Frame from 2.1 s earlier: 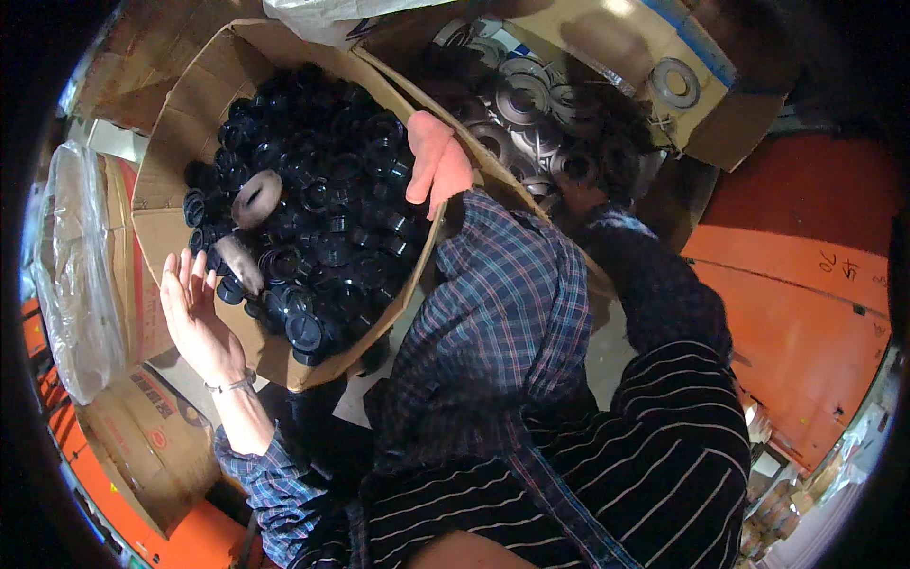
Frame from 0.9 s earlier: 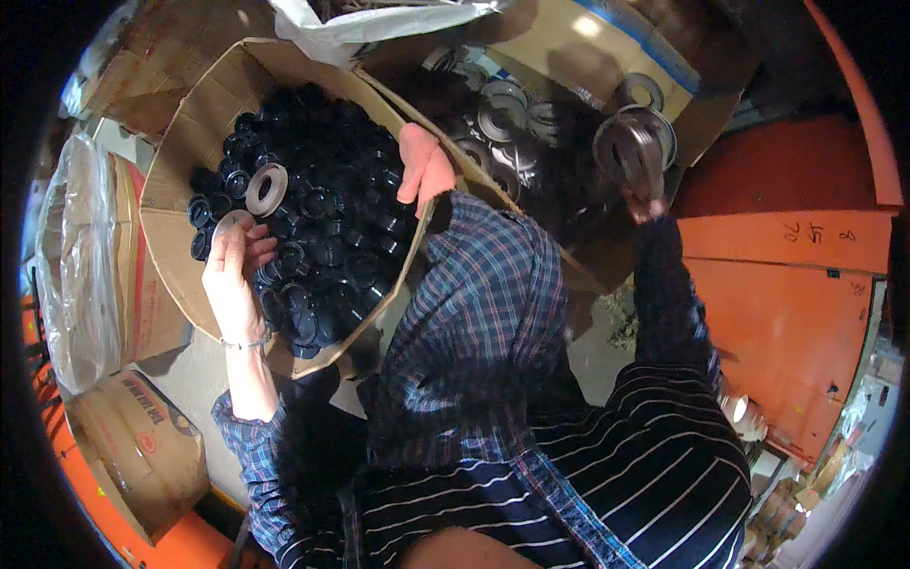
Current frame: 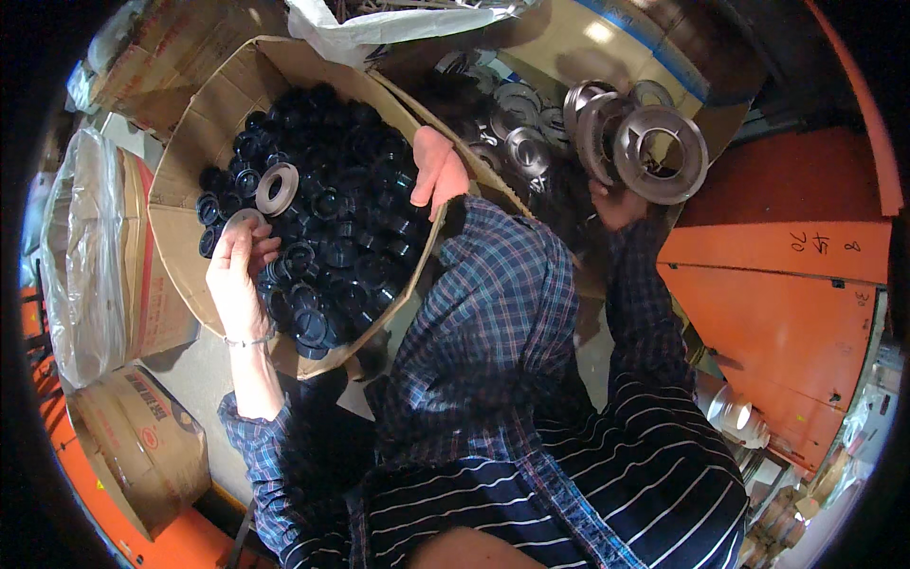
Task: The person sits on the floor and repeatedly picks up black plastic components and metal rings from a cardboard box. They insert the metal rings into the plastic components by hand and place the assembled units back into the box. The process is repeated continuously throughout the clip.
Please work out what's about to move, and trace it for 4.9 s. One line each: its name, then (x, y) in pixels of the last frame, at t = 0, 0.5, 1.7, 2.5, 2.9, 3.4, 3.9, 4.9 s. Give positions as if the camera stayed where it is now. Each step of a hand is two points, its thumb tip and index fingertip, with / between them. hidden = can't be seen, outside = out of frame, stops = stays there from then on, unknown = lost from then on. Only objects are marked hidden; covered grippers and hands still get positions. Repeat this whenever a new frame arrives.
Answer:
bunch of metal rings: (640, 145) (402, 165) hidden hidden hidden hidden hidden hidden
grey metal ring: hidden hidden (283, 245) (264, 264) (264, 280) (256, 282) stops
grey metal ring: hidden hidden hidden hidden hidden hidden (505, 146) (260, 217)
left hand: (241, 228)/(252, 216) (213, 231)/(237, 214) (252, 234)/(262, 223) (194, 249)/(197, 234) (233, 240)/(241, 229) (186, 251)/(190, 232) (199, 240)/(209, 223) (217, 243)/(219, 227)
right hand: (637, 164)/(624, 151) (543, 142)/(544, 108) (588, 163)/(598, 137) (508, 188)/(528, 166) (598, 162)/(606, 156) (533, 170)/(545, 148) (585, 139)/(579, 109) (596, 183)/(615, 156)

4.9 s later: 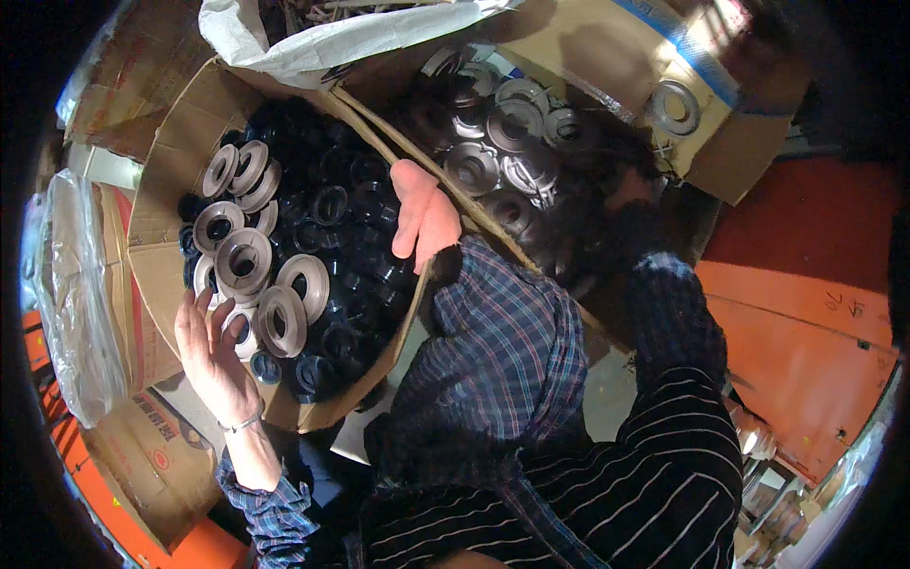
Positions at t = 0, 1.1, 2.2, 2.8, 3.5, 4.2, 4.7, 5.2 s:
grey metal ring: hidden hidden (281, 318) (289, 315) (186, 285) (191, 301) (231, 318) (210, 319)
grey metal ring: hidden hidden hidden (599, 171) (291, 252) (320, 347) stops
grey metal ring: hidden (427, 137) (324, 232) (324, 232) (324, 232) hidden hidden hidden
left hand: (187, 318)/(190, 291) (198, 303)/(206, 282) (240, 300)/(247, 288) (285, 254)/(270, 245) (211, 308)/(210, 293) (196, 316)/(206, 289) (219, 314)/(204, 293) (184, 316)/(191, 297)
right hand: (609, 192)/(630, 162) (633, 157)/(586, 133) (504, 227)/(502, 216) (604, 207)/(603, 194) (332, 286)/(322, 236) (252, 311)/(236, 287) (515, 117)/(509, 64) (385, 201)/(383, 174)

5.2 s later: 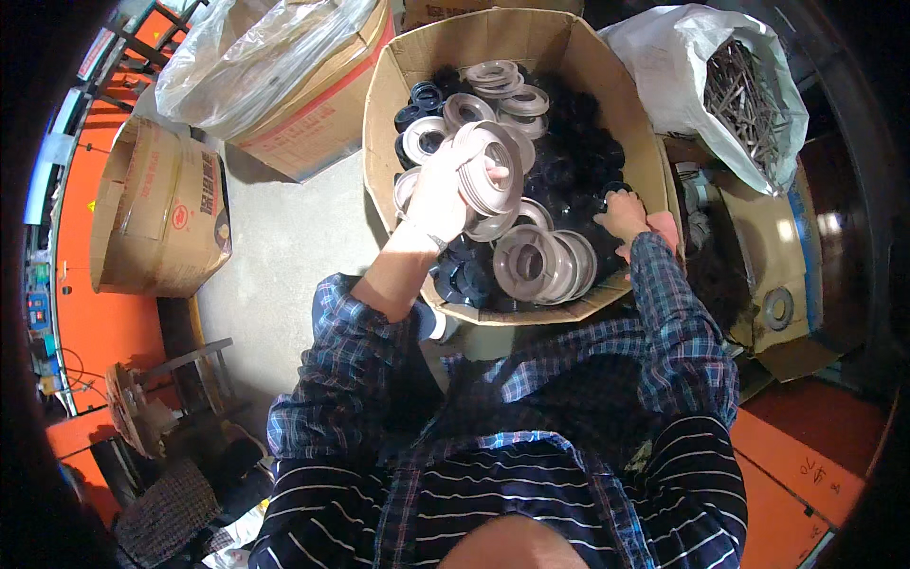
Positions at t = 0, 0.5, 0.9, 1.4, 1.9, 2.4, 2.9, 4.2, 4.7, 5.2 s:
grey metal ring: (488, 166) (513, 174) (543, 150) (558, 163) (563, 170) outside hidden hidden hidden hidden
grey metal ring: hidden hidden hidden hidden hidden (489, 207) (491, 209) (533, 183) (539, 168) (550, 176)
black plastic cap: (616, 196) (537, 176) hidden hidden hidden hidden hidden hidden hidden hidden
left hand: (475, 142)/(485, 137) (529, 188)/(528, 145) (553, 200)/(537, 153) (554, 206)/(546, 162) (563, 218)/(556, 170) outside (503, 217)/(498, 183) (531, 192)/(527, 167) (541, 191)/(534, 160) (553, 218)/(543, 176)
right hand: (597, 218)/(608, 201) (533, 206)/(543, 171) (556, 159)/(548, 144) (566, 160)/(558, 153) (587, 159)/(552, 159) (591, 179)/(596, 185) (548, 193)/(545, 185) (539, 209)/(566, 172) (548, 198)/(576, 153) (570, 183)/(559, 181)

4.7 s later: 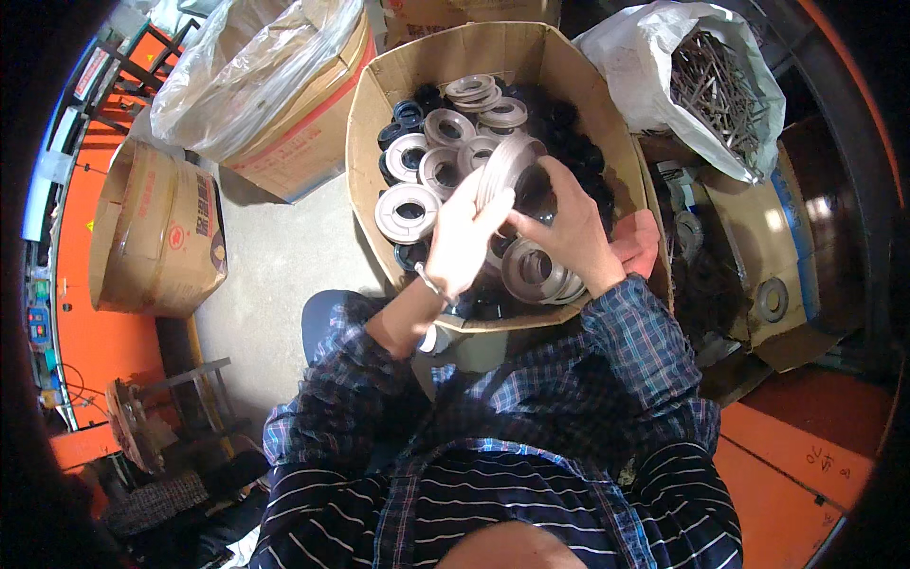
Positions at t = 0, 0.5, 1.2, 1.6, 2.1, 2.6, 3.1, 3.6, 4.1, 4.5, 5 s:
grey metal ring: (408, 212) (408, 212) (408, 212) (417, 207) (483, 169) (500, 164) (519, 170) (525, 186) (204, 38) hidden hidden
grey metal ring: hidden hidden (476, 215) (476, 215) (476, 215) (476, 215) (476, 215) (476, 215) (476, 215) (475, 206) (451, 163)
black plastic cap: hidden hidden hidden (555, 162) (515, 175) (526, 179) hidden hidden hidden hidden hidden
left hand: (510, 196)/(504, 167) (525, 222)/(515, 182) (435, 215)/(432, 173) (433, 196)/(432, 184) (483, 186)/(487, 161) (503, 193)/(497, 161) (518, 215)/(504, 175) (521, 234)/(517, 183) (419, 107)/(413, 83) (482, 213)/(494, 201) (408, 150)/(425, 145)
right hand: (519, 202)/(546, 157) (541, 187)/(532, 186) (551, 188)/(557, 170) (545, 170)/(554, 166) (503, 199)/(520, 141) (515, 190)/(539, 149) (529, 174)/(542, 159) (557, 166)/(524, 189) (537, 212)/(548, 203) (532, 232)/(536, 216) (532, 206)/(539, 200)

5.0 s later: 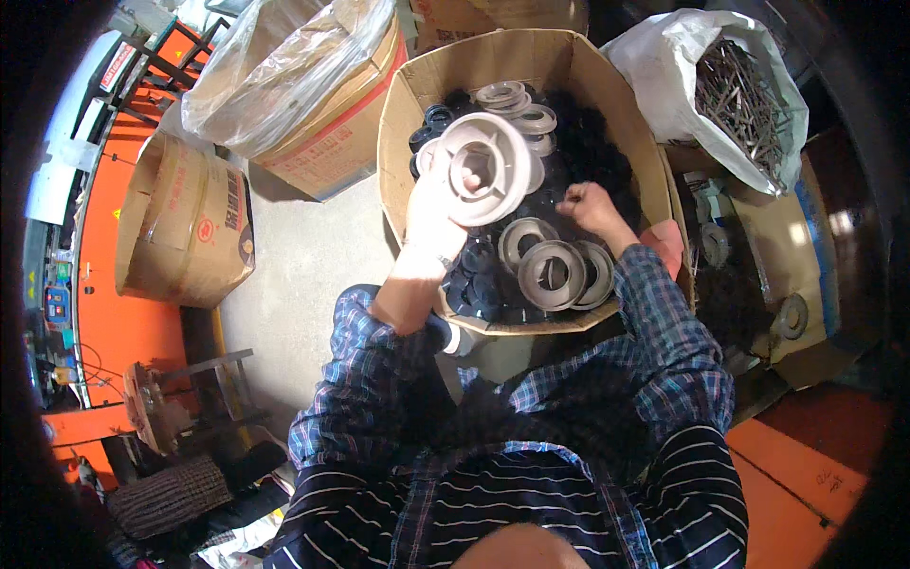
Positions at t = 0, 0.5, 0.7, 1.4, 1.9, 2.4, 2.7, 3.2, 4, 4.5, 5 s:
grey metal ring: (481, 168) (502, 174) (508, 170) (550, 168) (506, 165) hidden hidden hidden hidden hidden hidden
grey metal ring: (528, 245) (528, 245) (528, 245) (528, 245) (528, 245) (528, 245) (526, 242) (523, 183) (535, 177) (467, 152) hidden
black plastic cap: hidden hidden hidden hidden hidden hidden hidden (542, 176) (561, 189) (478, 140) hidden
left hand: (439, 154)/(456, 149) (500, 169)/(517, 148) (508, 169)/(517, 151) (556, 212)/(540, 162) (504, 170)/(504, 158) (524, 226)/(511, 193) (520, 243)/(509, 234) (510, 181)/(519, 157) (539, 193)/(536, 176) (455, 138)/(461, 121) (569, 307)/(562, 244)
right hand: (560, 213)/(567, 208) (524, 207)/(531, 144) (531, 200)/(541, 145) (571, 146)/(546, 156) (585, 159)/(574, 197) (547, 211)/(546, 188) (563, 205)/(563, 196) (552, 169)/(555, 152) (541, 209)/(571, 152) (613, 176)/(623, 190) (592, 227)/(596, 201)

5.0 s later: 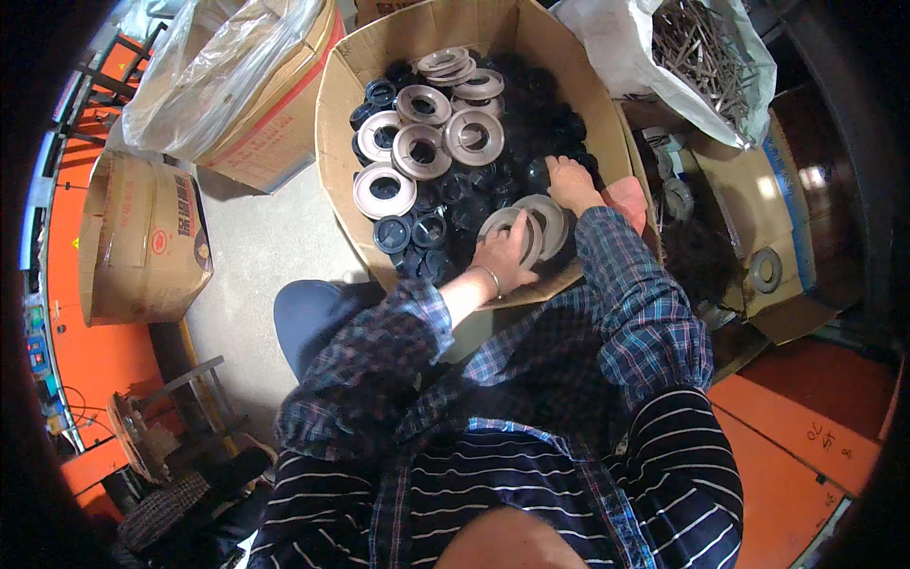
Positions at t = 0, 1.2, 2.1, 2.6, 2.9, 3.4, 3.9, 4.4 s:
grey metal ring: (509, 239) (454, 134) (461, 158) (459, 130) (482, 127) (169, 73) hidden hidden
grey metal ring: (543, 226) (543, 226) (543, 226) (543, 226) (543, 226) (543, 226) (486, 204) (392, 153)
black plastic cap: (540, 174) (492, 143) (490, 157) (499, 143) (349, 91) (168, 73) hidden hidden
left hand: (531, 274)/(517, 209) (460, 147)/(463, 135) (448, 142)/(463, 142) (475, 146)/(467, 129) (470, 173)/(464, 141) (481, 199)/(475, 179) (480, 198)/(480, 180) (417, 131)/(430, 121)
right hand: (548, 189)/(550, 162) (475, 165)/(492, 115) (479, 174)/(497, 128) (482, 158)/(505, 111) (531, 116)/(513, 171) (554, 192)/(565, 182) (572, 197)/(570, 194) (454, 178)/(458, 165)

